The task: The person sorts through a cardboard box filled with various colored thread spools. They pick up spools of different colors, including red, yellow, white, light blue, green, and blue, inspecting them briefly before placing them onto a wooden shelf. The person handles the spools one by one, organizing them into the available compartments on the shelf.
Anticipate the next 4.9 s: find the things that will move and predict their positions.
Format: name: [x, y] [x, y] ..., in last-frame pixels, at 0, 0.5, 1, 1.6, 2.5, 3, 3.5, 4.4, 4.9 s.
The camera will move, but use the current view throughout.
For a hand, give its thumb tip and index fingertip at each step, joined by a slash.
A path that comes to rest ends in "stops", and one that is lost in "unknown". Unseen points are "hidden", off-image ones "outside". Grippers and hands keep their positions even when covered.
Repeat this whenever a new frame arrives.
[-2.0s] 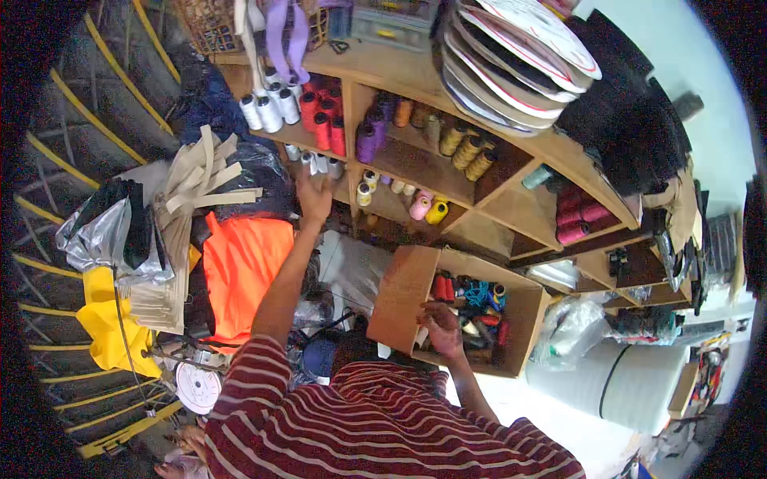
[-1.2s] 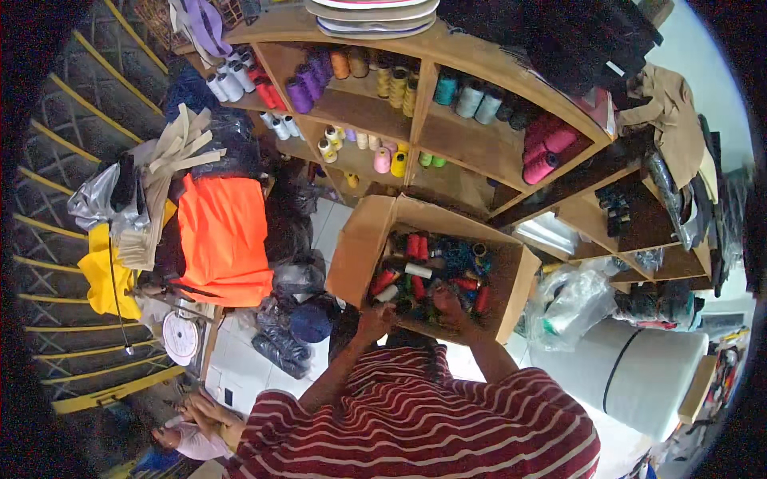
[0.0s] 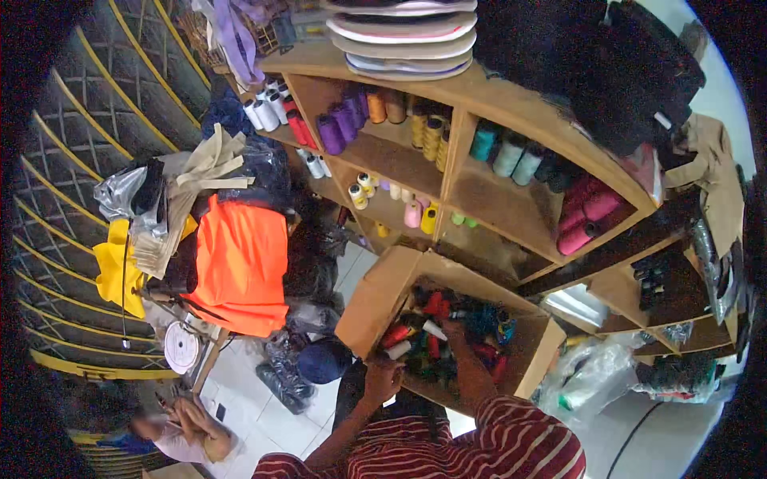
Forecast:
red thread spool: [433, 304] [406, 351] [365, 349] [349, 341] [296, 363] [318, 374] [301, 434] [286, 451] [298, 449]
red thread spool: [443, 308] [443, 308] [443, 308] [435, 312] [373, 333] [380, 301] [332, 339] [314, 369] [323, 385]
left hand: [402, 372]/[400, 362] [416, 360]/[418, 343] [354, 366]/[388, 353] [349, 361]/[374, 355] [336, 330]/[362, 309] [369, 354]/[371, 314] [333, 340]/[323, 268] [340, 284]/[335, 288] [323, 336]/[333, 313]
right hand: [441, 321]/[446, 314] [430, 372]/[425, 358] [442, 323]/[448, 316] [434, 319]/[443, 311] [405, 356]/[405, 326] [398, 335]/[415, 308] [383, 355]/[400, 312] [378, 376]/[396, 333] [392, 375]/[414, 334]

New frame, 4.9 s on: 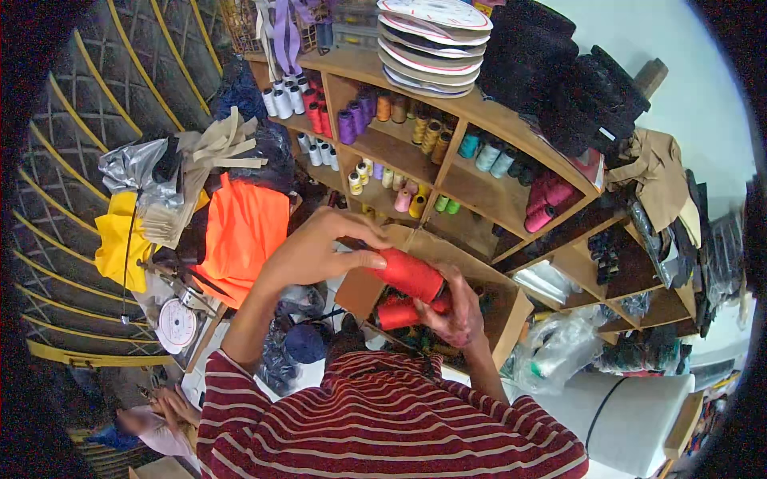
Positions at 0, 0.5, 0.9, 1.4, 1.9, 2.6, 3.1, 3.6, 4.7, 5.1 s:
red thread spool: [400, 313] [391, 318] [398, 313] [397, 331] [404, 328] [404, 325] [395, 324] [388, 317] [363, 322] [357, 322]
red thread spool: [405, 273] [391, 280] [400, 277] [395, 291] [411, 291] [404, 297] [383, 294] [385, 268] [381, 278] [362, 271]
left hand: [377, 263]/[385, 246] [372, 232]/[376, 230] [371, 260]/[378, 247] [371, 252]/[371, 249] [393, 281]/[395, 277] [403, 291]/[411, 271] [380, 240]/[373, 249] [364, 274]/[370, 243] [373, 277]/[373, 273] [361, 215]/[362, 212]
right hand: [415, 304]/[434, 266] [406, 314]/[421, 275] [413, 311]/[429, 275] [413, 323]/[426, 283] [418, 314]/[439, 275] [416, 322]/[428, 280] [409, 324]/[417, 285] [397, 300]/[422, 269] [374, 296]/[398, 278] [366, 305]/[396, 281]

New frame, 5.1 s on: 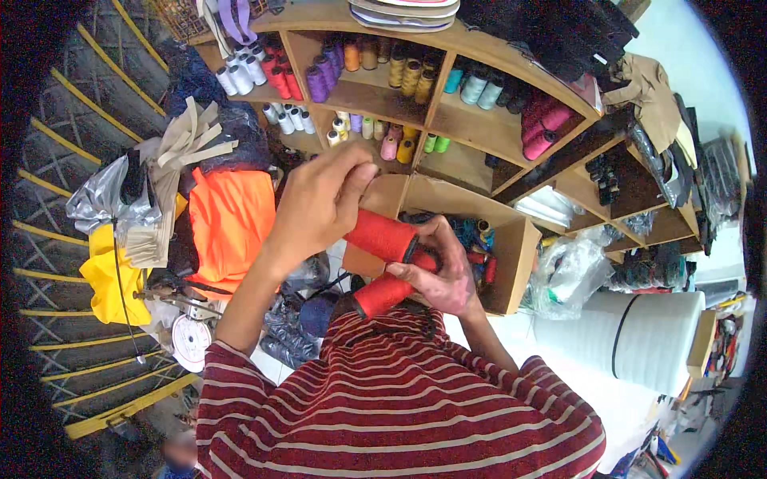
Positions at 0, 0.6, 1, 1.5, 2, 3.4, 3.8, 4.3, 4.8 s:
red thread spool: [385, 292] [382, 291] [416, 286] [396, 293] [398, 286] [401, 287] [413, 285] [403, 288] [400, 282]
red thread spool: [378, 235] [381, 242] [382, 226] [377, 211] [403, 227] [375, 228] [381, 224] [387, 228] [395, 227]
left hand: [368, 173]/[367, 169] [384, 207]/[376, 201] [334, 189]/[335, 147] [375, 210]/[351, 174] [391, 237]/[399, 223] [340, 175]/[337, 171] [341, 208]/[347, 176] [366, 247]/[365, 214] [366, 231]/[368, 225]
right hand: [391, 271]/[416, 237] [387, 271]/[411, 233] [430, 230]/[404, 222] [404, 249]/[405, 224] [402, 256]/[412, 219] [406, 236]/[403, 233] [422, 224]/[410, 224] [407, 243]/[415, 210] [407, 242]/[419, 211]

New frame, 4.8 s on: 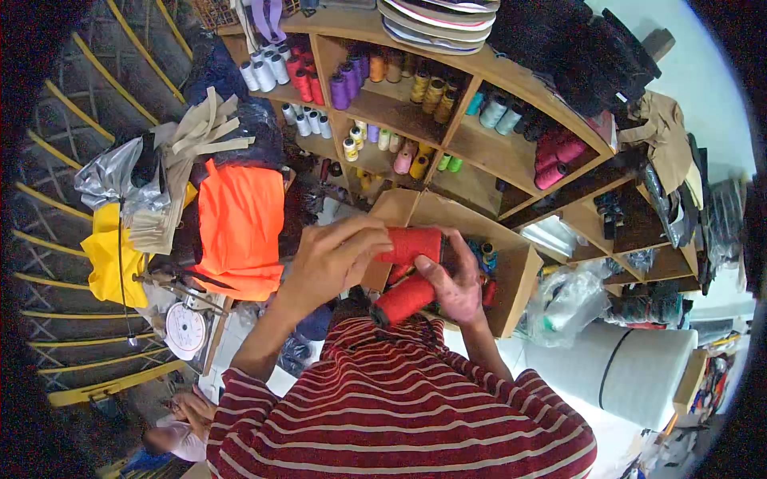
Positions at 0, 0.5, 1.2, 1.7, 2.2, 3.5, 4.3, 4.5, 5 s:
red thread spool: [404, 299] [418, 296] [415, 291] [407, 257] [375, 233] [385, 242] [400, 232] [400, 232] [394, 234]
red thread spool: [405, 245] [408, 239] [408, 234] [412, 213] [415, 216] [438, 202] [431, 205] stops
left hand: [377, 246]/[380, 241] [356, 217]/[358, 210] [331, 184]/[329, 188] [402, 282]/[401, 235] [350, 222]/[348, 208] [365, 210]/[362, 206] [372, 248]/[379, 217] [377, 247]/[386, 235] [379, 229]/[380, 209]
right hand: [415, 261]/[429, 231] [429, 253]/[435, 229] [434, 244]/[438, 222] [436, 229]/[443, 221] [430, 247]/[429, 225] [408, 265]/[421, 229] [442, 233]/[436, 224] [437, 233]/[431, 222] [431, 233]/[422, 236]

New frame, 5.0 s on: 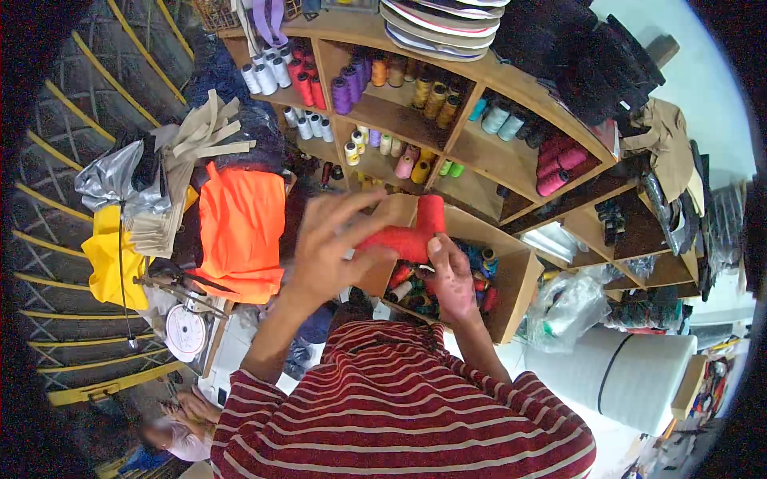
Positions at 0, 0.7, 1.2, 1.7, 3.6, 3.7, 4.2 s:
red thread spool: [395, 243] [400, 227] [390, 239] [392, 219] [293, 85] stops
red thread spool: [430, 217] [446, 206] [436, 205] [430, 198] [336, 167] [323, 169] [269, 90]
left hand: [380, 238]/[382, 219] [386, 289]/[395, 291] [375, 198]/[377, 195] [373, 222]/[377, 209] [309, 131]/[305, 115] [327, 190]/[333, 168] [288, 103]/[277, 95]
right hand: [432, 242]/[423, 244] [445, 229]/[433, 228] [424, 245]/[425, 235] [428, 232]/[427, 218] [345, 208]/[357, 185] [338, 209]/[349, 184] [360, 235]/[365, 215]

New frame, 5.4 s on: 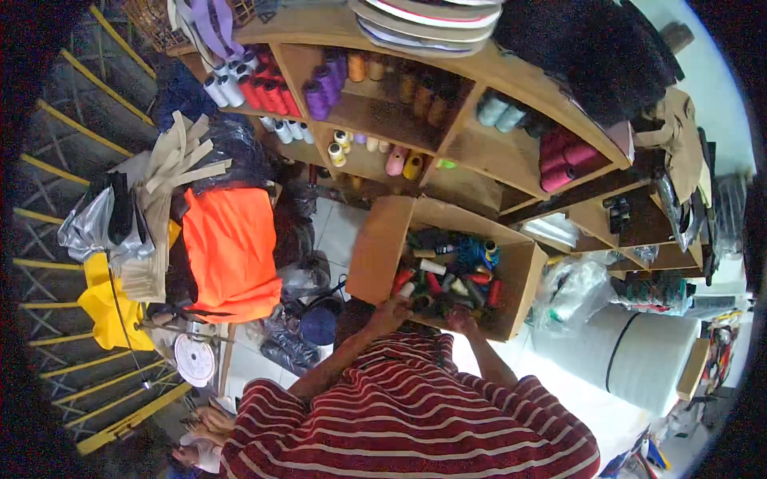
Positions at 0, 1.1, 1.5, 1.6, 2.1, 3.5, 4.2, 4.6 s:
mustard yellow thread spool: hidden hidden hidden [407, 279] [410, 297] [413, 318] [417, 296] [393, 232]
mustard yellow thread spool: hidden hidden hidden hidden hidden [455, 278] [447, 287] [446, 265]
left hand: [409, 310]/[406, 305] [415, 315]/[407, 314] [417, 315]/[409, 314] [416, 314]/[409, 310] [411, 303]/[417, 295] [399, 318]/[418, 304] [396, 303]/[414, 280] [392, 237]/[381, 213]
right hand: [464, 305]/[450, 305] [403, 276]/[403, 269] [410, 279]/[408, 269] [418, 278]/[417, 268] [442, 305]/[433, 299] [468, 305]/[454, 291] [463, 325]/[452, 293] [439, 301]/[443, 267]

